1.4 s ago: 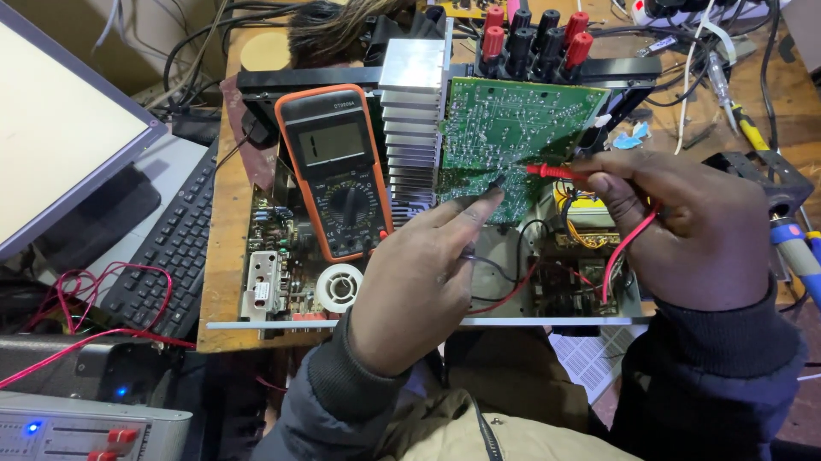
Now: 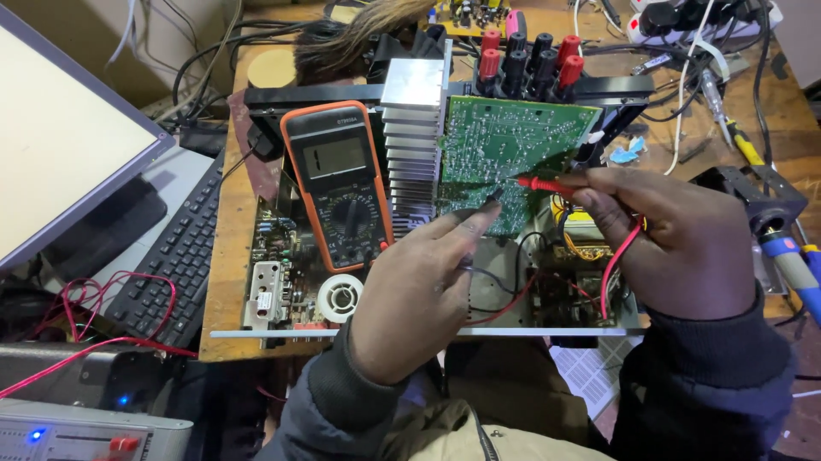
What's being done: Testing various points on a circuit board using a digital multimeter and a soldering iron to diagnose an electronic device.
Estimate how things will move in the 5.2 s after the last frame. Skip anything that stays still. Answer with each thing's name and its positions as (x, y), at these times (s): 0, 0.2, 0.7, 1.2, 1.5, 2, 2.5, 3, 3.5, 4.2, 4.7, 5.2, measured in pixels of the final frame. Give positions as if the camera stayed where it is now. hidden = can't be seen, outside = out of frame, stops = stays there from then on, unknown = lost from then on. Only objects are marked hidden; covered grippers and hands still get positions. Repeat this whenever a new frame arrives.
black multimeter probe: (491, 200) (491, 200) (490, 199) (478, 195) (476, 196) (477, 191) (476, 192) (486, 196) stops

